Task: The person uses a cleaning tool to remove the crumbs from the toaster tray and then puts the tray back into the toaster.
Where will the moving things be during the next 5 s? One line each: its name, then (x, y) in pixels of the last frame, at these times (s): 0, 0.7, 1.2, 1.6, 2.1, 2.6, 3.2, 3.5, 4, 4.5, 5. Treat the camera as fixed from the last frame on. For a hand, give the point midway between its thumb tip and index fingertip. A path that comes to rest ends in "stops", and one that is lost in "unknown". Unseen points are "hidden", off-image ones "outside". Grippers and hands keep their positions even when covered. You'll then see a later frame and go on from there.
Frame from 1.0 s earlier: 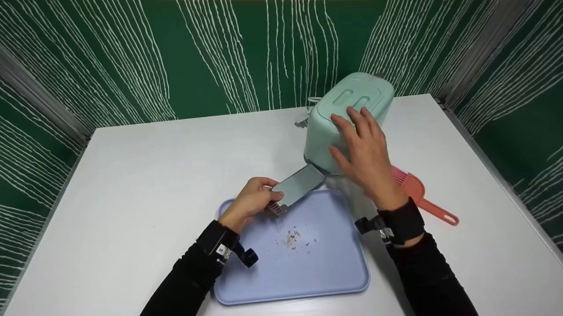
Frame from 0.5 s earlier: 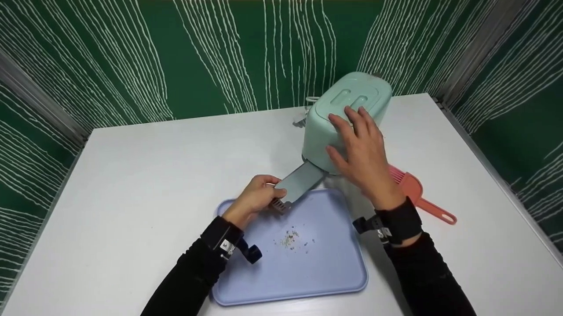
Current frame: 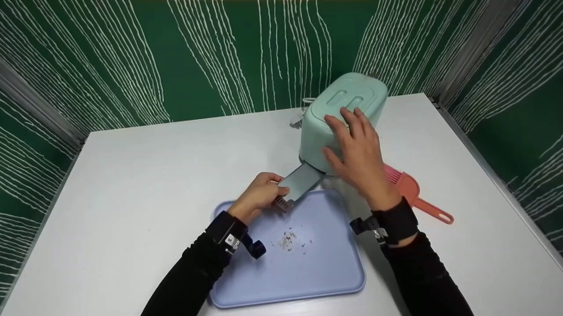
gray toaster crumb tray: (297, 185) (300, 185) (301, 186) (302, 185) (305, 181) (309, 179) (309, 180) (307, 180) (309, 177) stops
left hand: (298, 185) (301, 185) (302, 187) (304, 184) (308, 179) (315, 172) (306, 176) (302, 182) (306, 175) (311, 170) (313, 168)

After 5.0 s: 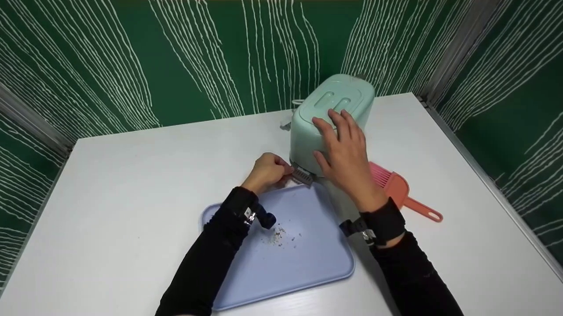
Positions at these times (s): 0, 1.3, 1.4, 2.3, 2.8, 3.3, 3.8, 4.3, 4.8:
left hand: (303, 170) (309, 174) (310, 174) (311, 174) (311, 172) (312, 173) (312, 172) (302, 163) (270, 158)

